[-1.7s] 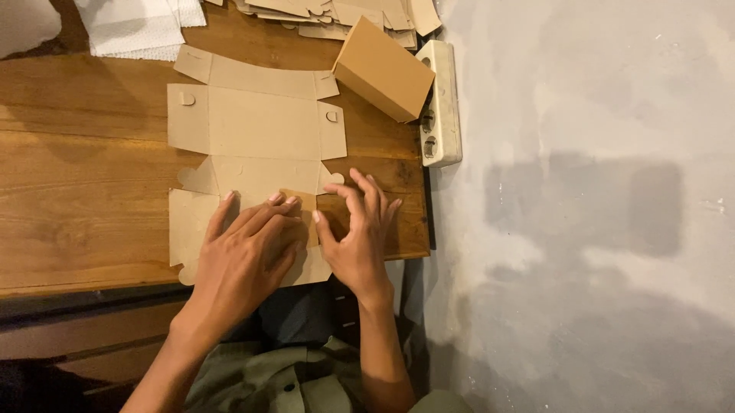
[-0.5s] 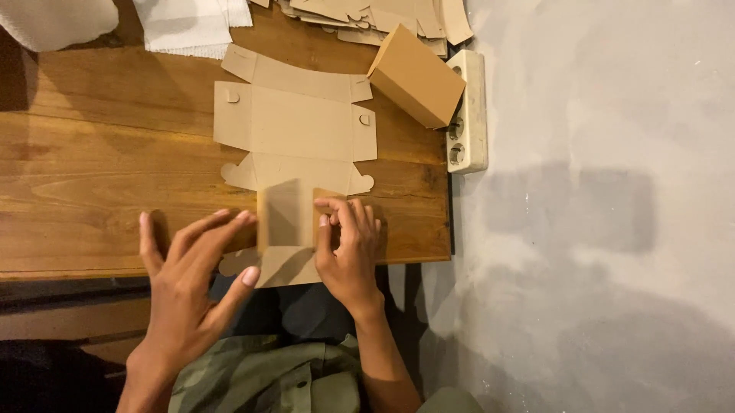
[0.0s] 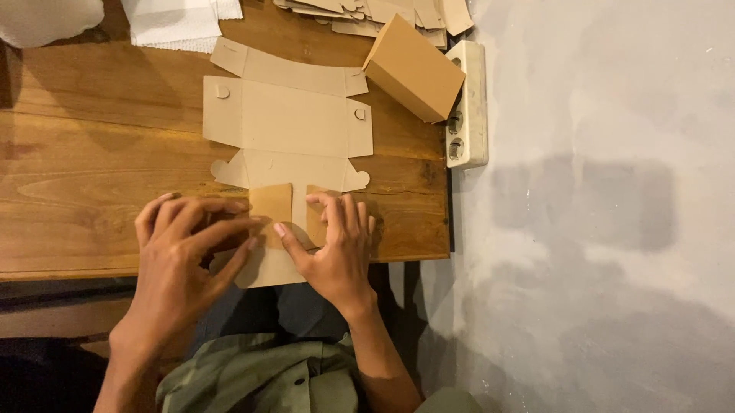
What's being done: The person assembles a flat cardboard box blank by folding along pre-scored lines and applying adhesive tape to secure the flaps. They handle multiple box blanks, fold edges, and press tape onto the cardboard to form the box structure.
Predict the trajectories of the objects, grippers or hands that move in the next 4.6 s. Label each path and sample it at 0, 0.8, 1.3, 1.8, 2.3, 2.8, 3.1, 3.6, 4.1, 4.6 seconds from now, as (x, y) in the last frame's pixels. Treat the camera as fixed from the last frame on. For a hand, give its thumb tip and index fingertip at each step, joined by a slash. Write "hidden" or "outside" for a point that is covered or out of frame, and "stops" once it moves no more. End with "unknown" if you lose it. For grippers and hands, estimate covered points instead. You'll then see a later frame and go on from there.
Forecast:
flat cardboard box blank: (295, 170) (297, 170) (296, 169) (296, 168) (295, 169) (293, 169) (295, 169) (297, 170) (296, 174) (295, 193)
left hand: (255, 240)/(258, 221) (249, 212)/(230, 171) (251, 229)/(233, 192) (251, 195)/(241, 159) (252, 240)/(243, 195) (248, 206)/(232, 159) (246, 188)/(232, 135) (254, 226)/(227, 178) (249, 199)/(250, 157) (236, 240)/(255, 226)
right hand: (277, 229)/(308, 205) (280, 227)/(309, 205) (280, 227)/(309, 205) (278, 227)/(309, 206) (279, 228)/(311, 208) (277, 229)/(309, 206) (277, 228)/(309, 207) (279, 229)/(310, 207) (317, 237)/(310, 209) (376, 248)/(324, 227)

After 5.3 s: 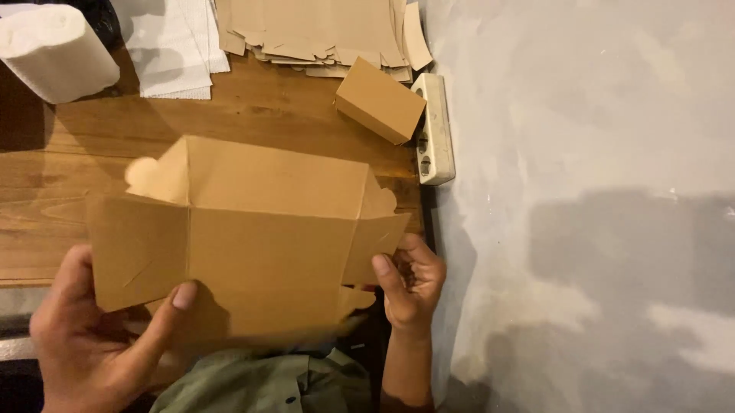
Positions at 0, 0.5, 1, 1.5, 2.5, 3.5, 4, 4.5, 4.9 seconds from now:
flat cardboard box blank: (262, 296) (263, 242) (264, 236) (263, 236) (262, 239) stops
left hand: (183, 289)/(139, 271) (270, 244)/(250, 202) (298, 250)/(287, 201) stops
right hand: (379, 259)/(379, 239) (290, 206)/(302, 181) (301, 205)/(301, 182) (302, 167)/(318, 141) (305, 197)/(323, 165) (302, 214)/(319, 185) (296, 181)/(318, 157) (300, 218)/(312, 187) (301, 198)/(314, 172)

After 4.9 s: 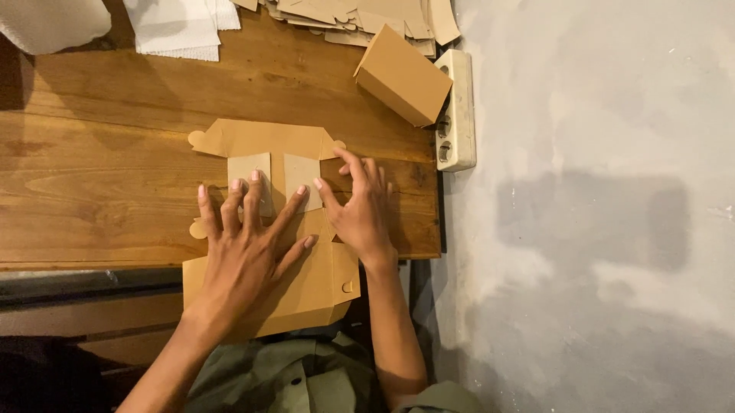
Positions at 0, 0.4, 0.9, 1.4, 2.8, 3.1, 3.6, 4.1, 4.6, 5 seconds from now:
left hand: (312, 239)/(305, 187) (313, 240)/(304, 188) (312, 239)/(306, 188) (310, 239)/(305, 188) (287, 228)/(274, 182) (230, 206)/(237, 167) (232, 201)/(216, 153) (224, 163)/(207, 119) (227, 188)/(214, 141) (231, 208)/(212, 160)
right hand: (319, 182)/(333, 153) (318, 177)/(330, 147) (321, 196)/(329, 172) (318, 159)/(334, 134) (300, 205)/(295, 174) (273, 215)/(267, 178) stops

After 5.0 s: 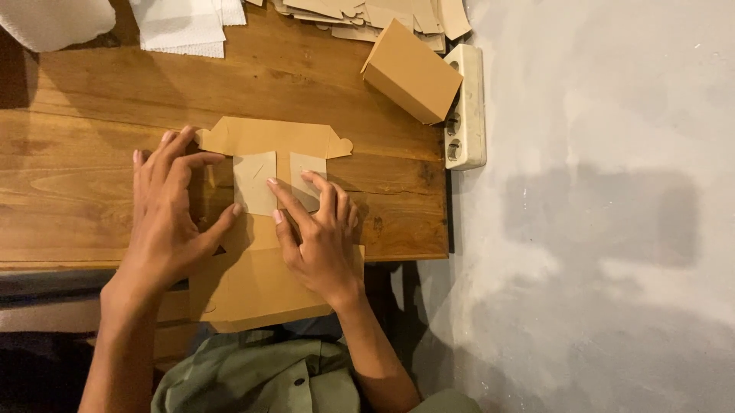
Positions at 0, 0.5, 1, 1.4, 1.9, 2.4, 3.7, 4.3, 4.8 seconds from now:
flat cardboard box blank: (279, 229) (277, 230) (277, 230) (278, 230) (279, 229) (279, 228) (298, 230) (233, 153) (236, 113)
left hand: (236, 208)/(216, 159) (234, 169)/(215, 124) (232, 182)/(215, 133) (235, 207)/(217, 162) (235, 184)/(220, 140) (230, 166)/(217, 124) (262, 232)/(231, 191) (147, 172)/(133, 159) (301, 216)/(319, 202)
right hand: (280, 214)/(270, 183) (279, 214)/(271, 185) (279, 213)/(270, 184) (280, 214)/(272, 184) (281, 213)/(272, 183) (279, 212)/(272, 181) (344, 187)/(345, 159) (376, 119)/(383, 82) (408, 144)/(374, 127)

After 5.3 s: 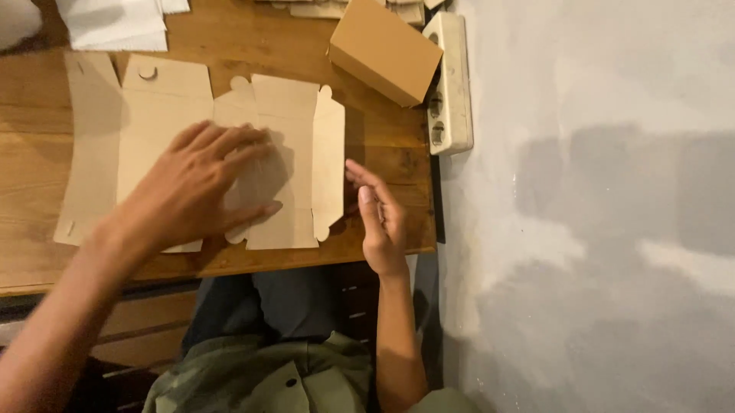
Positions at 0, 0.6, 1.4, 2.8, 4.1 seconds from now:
flat cardboard box blank: (218, 163) (219, 158) (200, 171) stops
left hand: (276, 214)/(273, 140) (286, 211)/(289, 135) (283, 217)/(275, 136) stops
right hand: (364, 191)/(350, 165) (303, 204)/(298, 181) (296, 152)/(316, 136) (297, 198)/(317, 170) (297, 208)/(318, 178)

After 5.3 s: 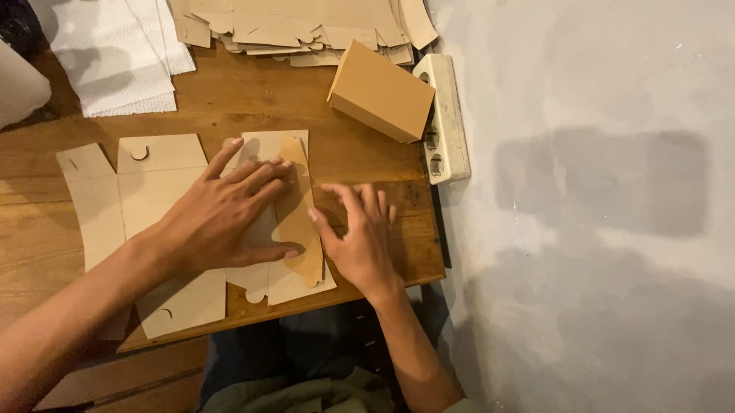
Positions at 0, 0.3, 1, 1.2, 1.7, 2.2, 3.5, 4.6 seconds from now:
flat cardboard box blank: (218, 223) (219, 222) (219, 224) (219, 224) (218, 224) (218, 224) (218, 226) (212, 262)
left hand: (297, 259)/(291, 184) (298, 256)/(288, 183) (300, 257)/(289, 181) (298, 258)/(290, 182) (298, 257)/(290, 182) (299, 254)/(285, 190) (290, 256)/(288, 189) (223, 179)/(241, 165)
right hand: (310, 215)/(324, 191) (315, 245)/(327, 221) (302, 162)/(318, 154) (304, 169)/(319, 156) (310, 221)/(322, 199) (311, 244)/(319, 222) (308, 210)/(315, 186) (357, 253)/(375, 212)

